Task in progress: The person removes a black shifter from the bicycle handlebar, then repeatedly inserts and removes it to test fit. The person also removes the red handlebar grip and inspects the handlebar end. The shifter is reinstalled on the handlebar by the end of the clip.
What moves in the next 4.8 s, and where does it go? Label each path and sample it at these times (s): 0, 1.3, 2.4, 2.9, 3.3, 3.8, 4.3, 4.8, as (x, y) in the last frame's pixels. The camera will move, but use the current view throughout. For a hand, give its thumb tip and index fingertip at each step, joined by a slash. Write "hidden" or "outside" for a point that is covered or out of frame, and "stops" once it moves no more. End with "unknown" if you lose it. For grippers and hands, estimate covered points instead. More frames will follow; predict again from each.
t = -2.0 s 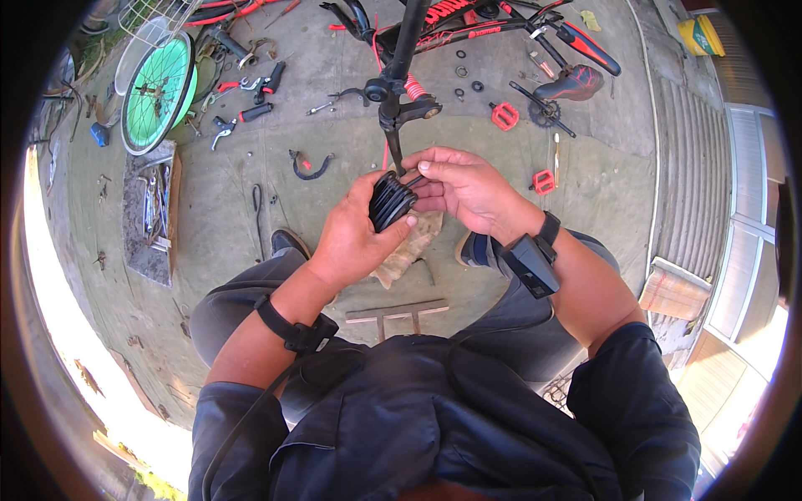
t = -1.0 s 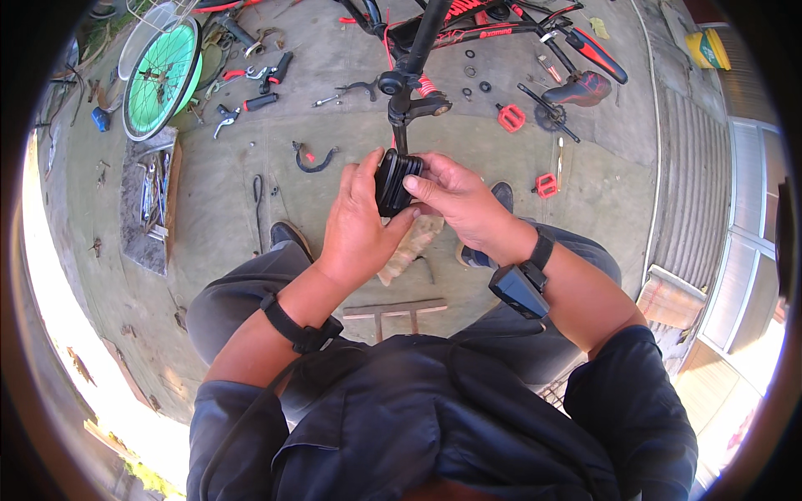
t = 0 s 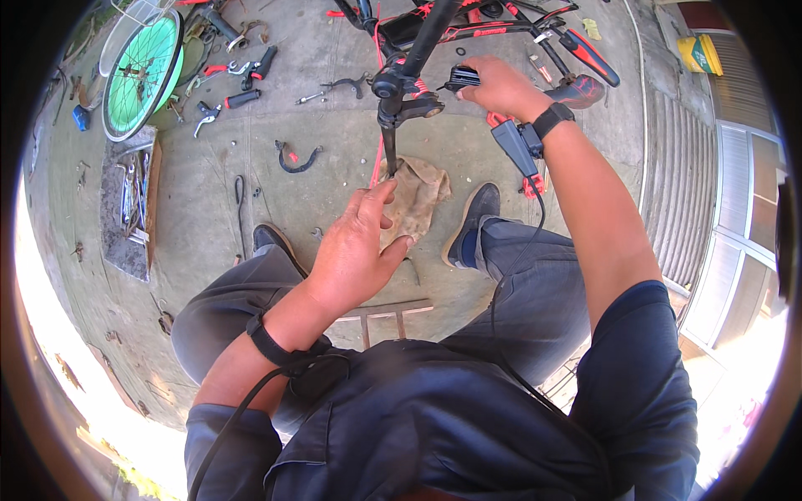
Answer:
black folding hex key multi-tool: (465, 79) (461, 73) (428, 208) (438, 190) (438, 180) (417, 218) (417, 211) (430, 195)
left hand: (400, 242)/(392, 181) (392, 237)/(382, 176) (389, 205)/(399, 209) (375, 198)/(381, 211) (386, 213)/(397, 219) (415, 232)/(399, 227) (414, 235)/(403, 210) (402, 229)/(395, 189)
right hand: (462, 94)/(466, 67) (456, 84)/(467, 71) (427, 176)/(398, 192) (438, 224)/(413, 167) (444, 218)/(427, 137) (419, 254)/(401, 200) (423, 244)/(411, 191) (439, 177)/(432, 160)

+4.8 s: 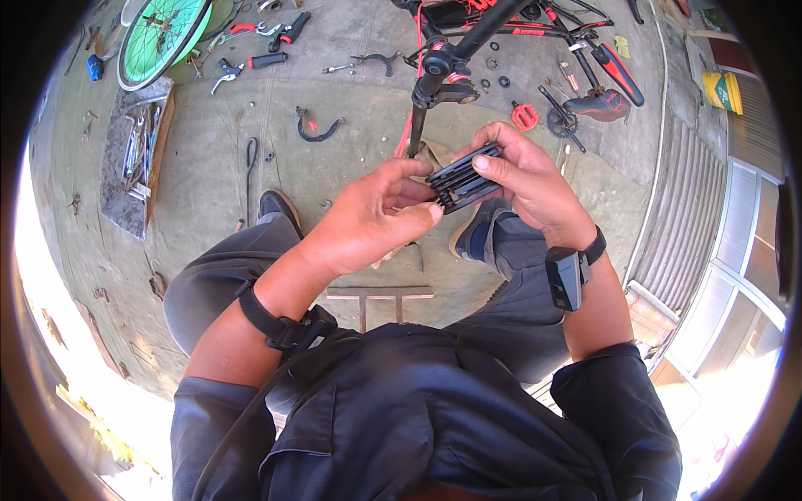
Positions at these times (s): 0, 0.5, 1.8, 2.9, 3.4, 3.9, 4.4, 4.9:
black folding hex key multi-tool: (466, 179) (458, 192) (461, 179) (439, 183) (429, 198) (435, 194) (431, 179) (434, 174)
left hand: (436, 209)/(428, 169) (430, 189)/(426, 173) (418, 181)/(428, 207) (442, 223)/(400, 203) (421, 201)/(395, 198) (418, 184)/(403, 180) (394, 160)/(390, 155) (376, 145)/(387, 148)
right hand: (479, 162)/(471, 145) (455, 184)/(447, 178) (464, 160)/(441, 161) (438, 178)/(430, 170) (430, 182)/(416, 183) (440, 173)/(419, 174) (444, 181)/(428, 159) (454, 181)/(424, 147)

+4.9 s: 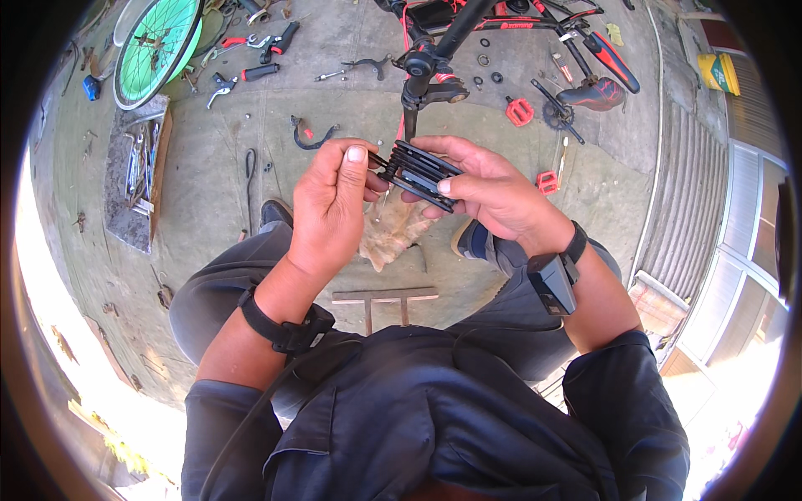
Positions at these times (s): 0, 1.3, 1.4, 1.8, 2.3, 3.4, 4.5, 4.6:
black folding hex key multi-tool: (422, 175) (417, 174) (413, 173) (413, 176) (436, 179) (432, 182) (440, 168) (440, 170)
left hand: (361, 150)/(374, 153) (410, 190)/(381, 150) (413, 196)/(384, 149) (411, 195)/(380, 146) (391, 185)/(388, 157) (409, 187)/(391, 165) (390, 167)/(399, 148) (396, 173)/(398, 151)
right hand: (442, 181)/(412, 149) (436, 203)/(409, 148) (431, 205)/(406, 147) (431, 205)/(404, 146) (441, 193)/(419, 154) (440, 179)/(420, 155) (442, 165)/(426, 143) (439, 167)/(424, 144)

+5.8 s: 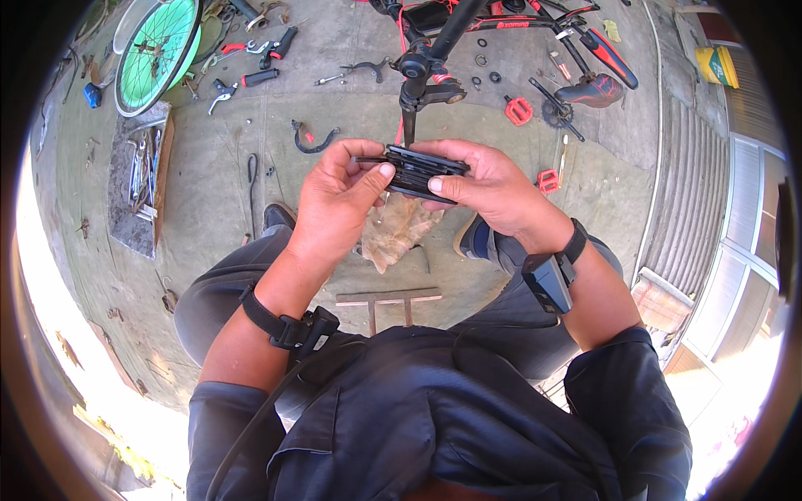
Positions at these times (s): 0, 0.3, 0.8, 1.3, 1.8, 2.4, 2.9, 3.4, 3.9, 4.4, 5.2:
black folding hex key multi-tool: (424, 174) (423, 172) (436, 175) (527, 93) (493, 81) (484, 73) (481, 72) (482, 74) (478, 76) (473, 67) (481, 72)
left hand: (388, 166)/(382, 151) (388, 166)/(382, 151) (391, 171)/(383, 146) (399, 191)/(395, 168) (401, 196)/(397, 172) (395, 190)/(391, 167) (390, 185)/(387, 163) (389, 185)/(386, 162) (387, 187)/(383, 164) (388, 189)/(384, 170) (391, 193)/(386, 174)
right hand: (432, 182)/(411, 151) (433, 180)/(410, 150) (455, 157)/(425, 141) (522, 105)/(525, 78) (492, 91)/(502, 73) (481, 80)/(492, 75) (479, 83)/(487, 70) (482, 84)/(486, 65) (480, 89)/(488, 69) (486, 60)/(450, 54) (471, 83)/(488, 76)

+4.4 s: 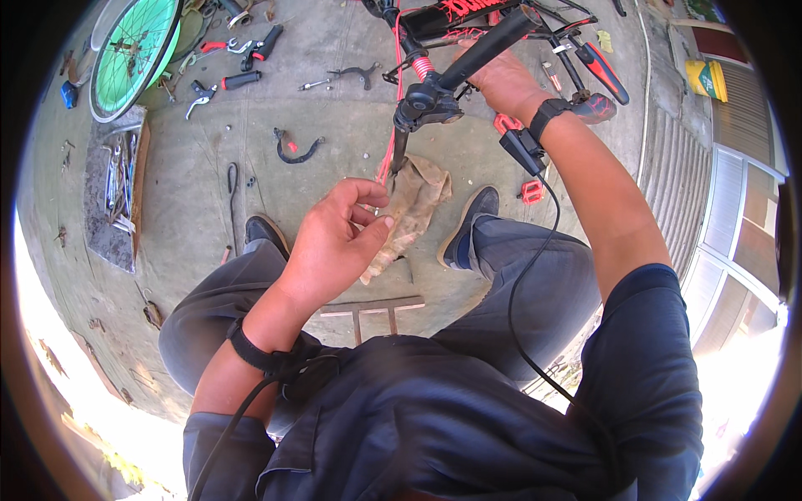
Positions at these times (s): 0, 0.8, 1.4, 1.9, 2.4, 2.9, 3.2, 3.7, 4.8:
black folding hex key multi-tool: (471, 83) (479, 89) (476, 86) (484, 76) (465, 166) (443, 161) (442, 160) (440, 158) (428, 155)
right hand: (485, 76)/(448, 68) (468, 101)/(484, 93) (487, 88)/(466, 71) (492, 89)/(476, 60) (462, 146)/(468, 152) (446, 140)/(443, 150) (447, 140)/(443, 150) (448, 135)/(440, 146) (438, 136)/(433, 131)

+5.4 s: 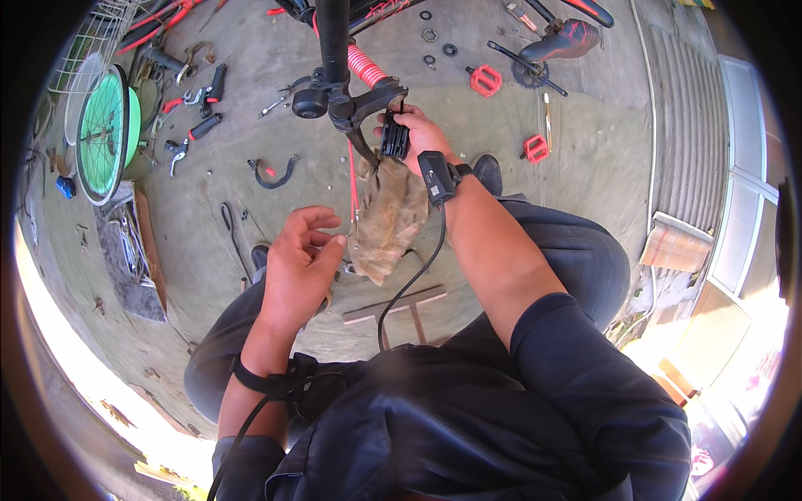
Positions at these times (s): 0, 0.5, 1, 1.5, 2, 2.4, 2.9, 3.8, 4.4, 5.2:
black folding hex key multi-tool: (396, 135) (397, 131) (400, 125) (392, 136) (391, 138) (384, 131) (380, 131) (378, 134) (373, 130) (374, 126)
left hand: (339, 241)/(329, 214) (335, 241)/(326, 214) (335, 240)/(326, 214) (335, 238)/(327, 212) (333, 234)/(326, 208) (327, 228)/(319, 208) (316, 227)/(308, 209) (308, 238)/(298, 223) stops
right hand: (396, 114)/(391, 106) (395, 110)/(390, 102) (396, 107)/(390, 101) (388, 114)/(380, 111) (386, 111)/(380, 115) (384, 111)/(379, 109) (379, 109)/(375, 107) (382, 113)/(369, 108) (376, 111)/(362, 101) (374, 113)/(372, 107)

